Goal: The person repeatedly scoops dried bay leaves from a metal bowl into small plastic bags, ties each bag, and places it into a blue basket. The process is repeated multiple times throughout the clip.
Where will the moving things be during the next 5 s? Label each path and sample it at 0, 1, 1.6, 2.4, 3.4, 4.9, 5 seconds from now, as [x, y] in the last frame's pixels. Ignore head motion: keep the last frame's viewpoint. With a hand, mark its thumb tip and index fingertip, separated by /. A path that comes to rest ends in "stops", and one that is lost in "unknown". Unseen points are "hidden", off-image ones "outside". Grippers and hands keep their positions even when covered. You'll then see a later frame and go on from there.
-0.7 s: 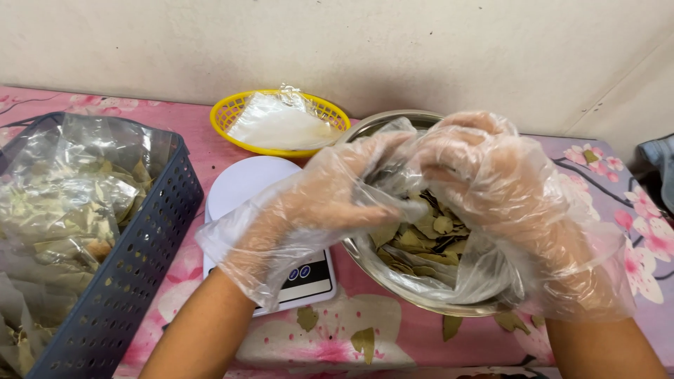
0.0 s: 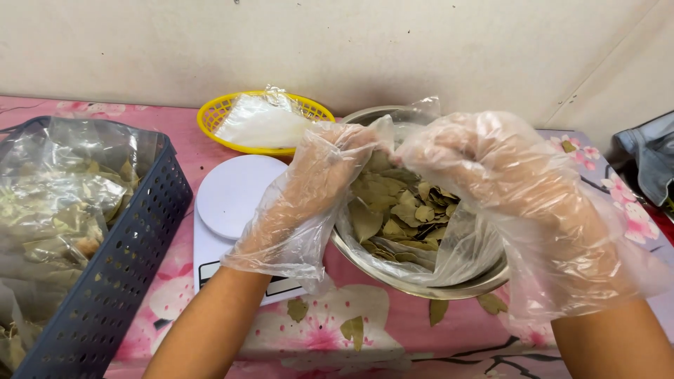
small clear plastic bag of bay leaves: [396, 163] [380, 159] [325, 120] outside [24, 215] [46, 228] [46, 228]
left hand: [355, 162]/[389, 124] [364, 166]/[357, 154] [243, 157]/[254, 174] [205, 187]/[210, 178] [276, 179]/[272, 172] [278, 149]/[269, 134] [279, 143]/[273, 129]
right hand: [412, 152]/[398, 156] [391, 139]/[396, 127] [342, 79]/[350, 78] outside outside [297, 129]/[298, 130] [294, 127]/[296, 129]

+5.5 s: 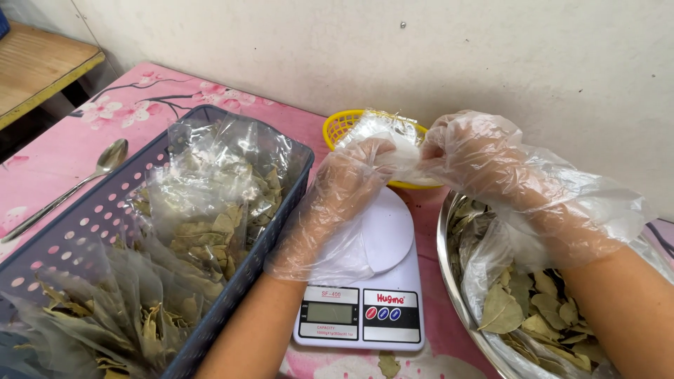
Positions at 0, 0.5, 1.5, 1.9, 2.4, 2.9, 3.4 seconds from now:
small empty clear plastic bag: [405, 161] [403, 162] [513, 141] [613, 252] [616, 265] [619, 275] [585, 252]
left hand: [401, 158]/[388, 157] [392, 161]/[376, 155] [371, 155]/[367, 126] [629, 263]/[582, 243] [573, 259]/[575, 280] [638, 269]/[599, 286] [593, 241]/[575, 239]
right hand: [422, 167]/[422, 163] [429, 155]/[425, 152] [539, 125]/[576, 150] [627, 228]/[650, 261] [597, 280]/[666, 313] [588, 272]/[636, 307] [565, 270]/[572, 270]

